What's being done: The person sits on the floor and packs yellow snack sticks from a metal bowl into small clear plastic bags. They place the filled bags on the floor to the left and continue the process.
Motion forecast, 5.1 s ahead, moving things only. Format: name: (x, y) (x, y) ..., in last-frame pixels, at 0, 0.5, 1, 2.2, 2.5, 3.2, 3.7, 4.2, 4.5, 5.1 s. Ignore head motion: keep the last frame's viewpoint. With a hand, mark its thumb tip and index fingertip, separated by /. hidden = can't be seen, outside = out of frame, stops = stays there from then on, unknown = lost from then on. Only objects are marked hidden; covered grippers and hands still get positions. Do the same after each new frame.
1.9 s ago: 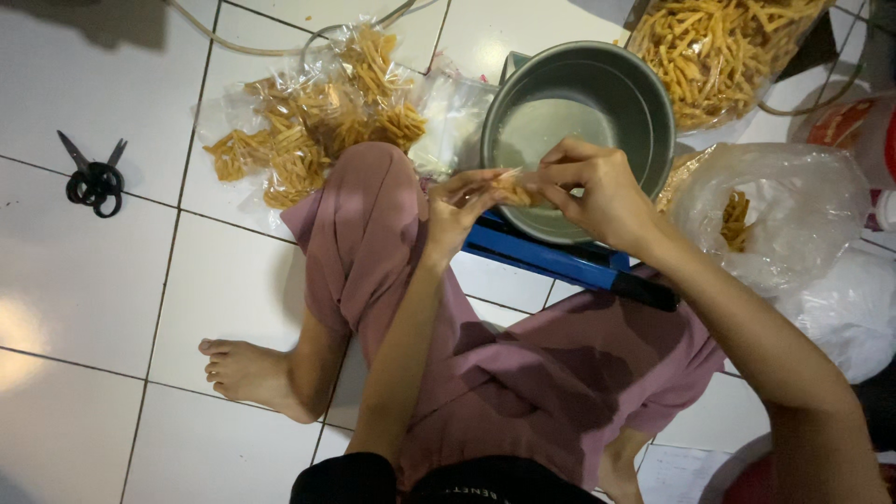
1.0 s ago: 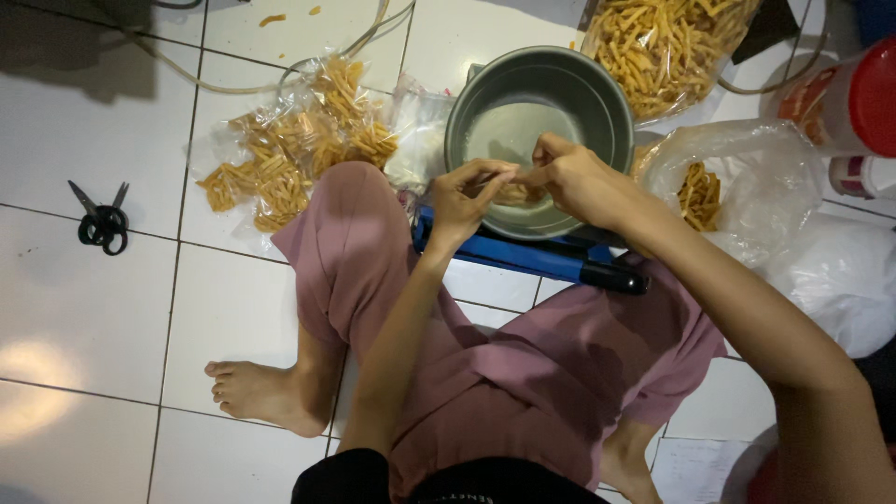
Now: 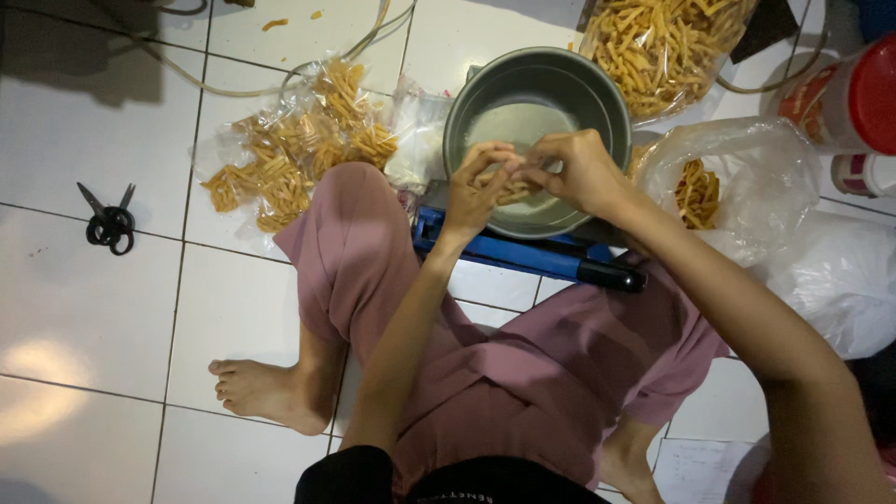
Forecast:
small clear bag filled with snack sticks: (510, 183) (511, 186) (516, 176) (520, 169) (518, 170) (526, 166) (535, 182) stops
left hand: (514, 163)/(516, 158) (520, 162)/(524, 153) (523, 171)/(523, 157) (535, 183)/(527, 144) (526, 187)/(525, 155) (527, 179)/(521, 150) (544, 190)/(537, 162) (540, 173)/(538, 156) (546, 176)/(542, 152) (531, 154)/(534, 157)
right hand: (521, 177)/(527, 173) (525, 173)/(531, 169) (532, 171)/(534, 166) (535, 176)/(539, 168) (542, 196)/(525, 165) (560, 180)/(554, 168) (572, 180)/(577, 159) (535, 182)/(549, 163) (550, 158)/(558, 154) (535, 176)/(554, 171)

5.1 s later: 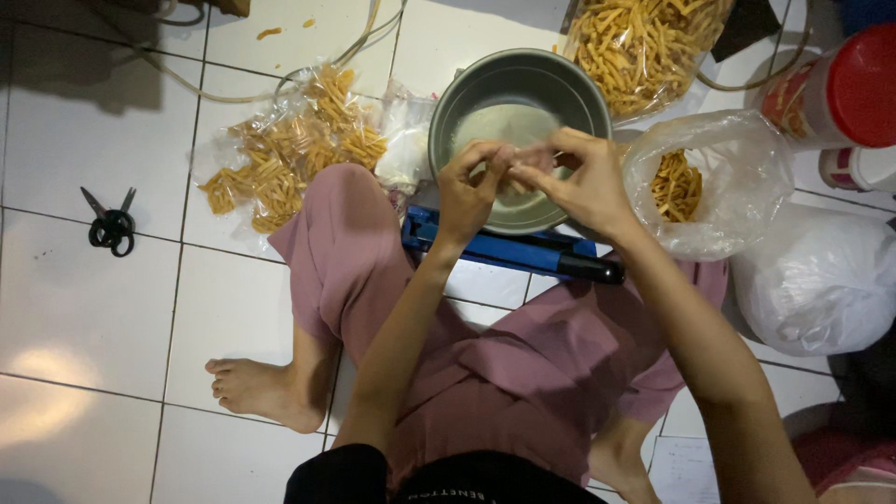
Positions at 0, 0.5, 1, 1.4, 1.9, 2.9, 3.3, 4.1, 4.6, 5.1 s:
small clear bag filled with snack sticks: (517, 174) (516, 183) (522, 189) (526, 190) (506, 331) (523, 289) (519, 280) stops
left hand: (508, 149)/(513, 151) (514, 152)/(509, 149) (516, 167)/(517, 161) (517, 165)/(519, 161) (526, 343)/(513, 321) (532, 281)/(522, 272) (523, 272)/(514, 267) (529, 264)/(515, 266) stops
right hand: (513, 170)/(530, 164) (513, 173)/(528, 163) (521, 169)/(531, 163) (520, 174)/(528, 168) (516, 327)/(520, 330) (549, 276)/(553, 274) (642, 249)/(617, 238) (572, 241)/(567, 241) stops

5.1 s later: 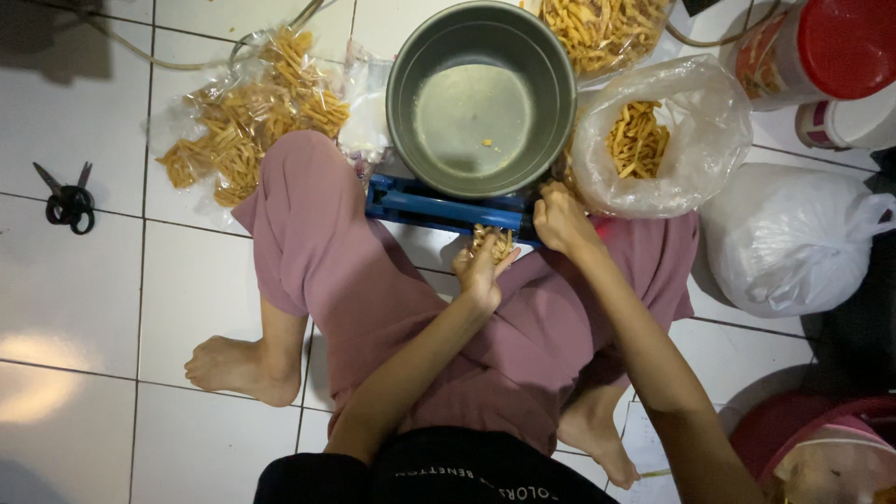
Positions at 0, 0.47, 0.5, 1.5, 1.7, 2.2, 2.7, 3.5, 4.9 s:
left hand: (498, 232)/(486, 238) (499, 230)/(487, 237) (499, 231)/(487, 237) (501, 239)/(490, 243) (500, 239)/(487, 245) (491, 235)/(473, 237) (482, 233)/(477, 234) (490, 248)/(484, 241) (368, 122)/(373, 113)
right hand: (537, 202)/(538, 205) (540, 201)/(539, 202) (540, 201)/(540, 203) (538, 203)/(536, 199) (539, 203)/(535, 203) (542, 204)/(537, 192) (542, 204)/(535, 190) (544, 199)/(528, 191) (633, 168)/(639, 143)

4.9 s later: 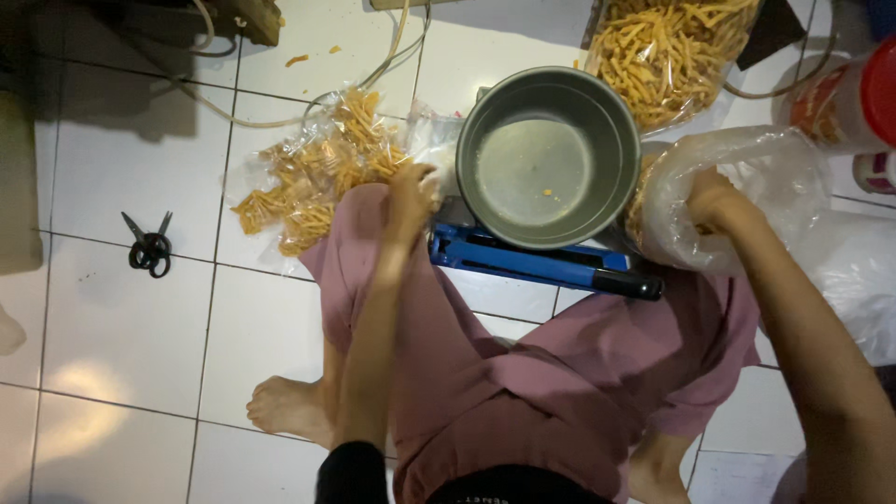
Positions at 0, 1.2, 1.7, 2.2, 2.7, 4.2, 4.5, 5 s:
handful of yellow snack sticks: hidden (710, 200) (725, 193) (802, 188) (588, 198) (524, 206) stops
long curved yellow snack stick: hidden hidden hidden hidden hidden (718, 199) (751, 190) (551, 211)
left hand: (433, 178)/(437, 170) (430, 155)/(419, 143) (427, 155)/(421, 146) (428, 153)/(421, 144) (426, 151)/(414, 140) (416, 147)/(416, 146) (415, 145)/(414, 146) (412, 148)/(408, 146)
right hand: (692, 219)/(695, 194) (697, 199)/(703, 179) (730, 202)/(736, 176) (815, 197)/(807, 178) (596, 210)/(587, 180) (721, 190)/(733, 180) (775, 173)/(789, 164) (564, 204)/(571, 185)

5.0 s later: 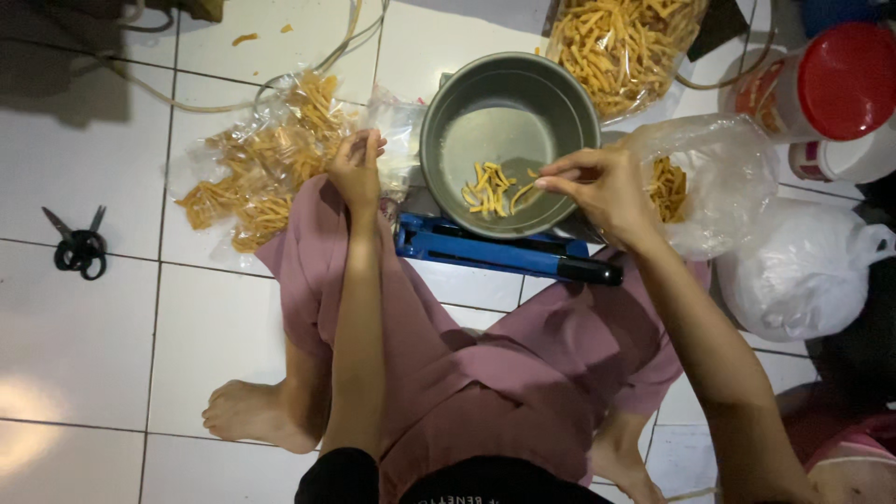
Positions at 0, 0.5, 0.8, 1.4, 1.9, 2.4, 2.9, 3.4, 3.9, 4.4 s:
small clear plastic bag: hidden (382, 143) (466, 189) (496, 200) (538, 208) (544, 229) (530, 177) (523, 176) (533, 198) (511, 201)
left hand: (375, 133)/(370, 131) (367, 144)/(372, 143) (464, 171)/(463, 170) (460, 170)/(465, 168) (472, 216)/(445, 205) (538, 242)/(534, 221) (522, 196)/(524, 209) (519, 180)/(519, 172) (556, 259)/(537, 158) (516, 191)/(489, 143)
right hand: (533, 189)/(540, 169) (522, 191)/(522, 172) (510, 180)/(512, 123) (513, 248)/(505, 147) (559, 209)/(621, 122) (533, 234)/(567, 154) (535, 183)/(578, 147) (535, 173)/(560, 150) (533, 189)/(561, 139) (520, 221)/(531, 189)

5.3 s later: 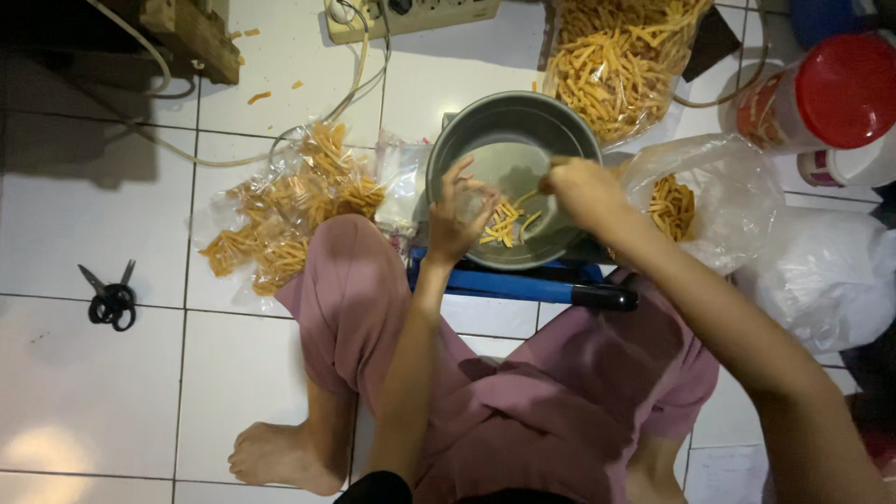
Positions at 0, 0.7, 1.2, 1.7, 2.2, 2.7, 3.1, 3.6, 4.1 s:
long curved yellow snack stick: (531, 221) (531, 221) (531, 221) (531, 221) (531, 221) (531, 221) (535, 199) (543, 158) (525, 170)
left hand: (496, 197)/(471, 158) (512, 220)/(488, 164) (509, 239)/(496, 179) (501, 231)/(495, 220) (514, 241)/(497, 232) (491, 220)/(481, 206) (490, 224)/(474, 213) (489, 232)/(479, 222) (493, 236)/(483, 215)
right hand: (551, 192)/(555, 195) (495, 205)/(502, 215) (499, 209)/(513, 205) (496, 191)/(497, 176) (503, 212)/(498, 212) (540, 159)/(539, 155) (535, 212)/(537, 217) (574, 183)/(575, 173) (554, 190)/(560, 186)

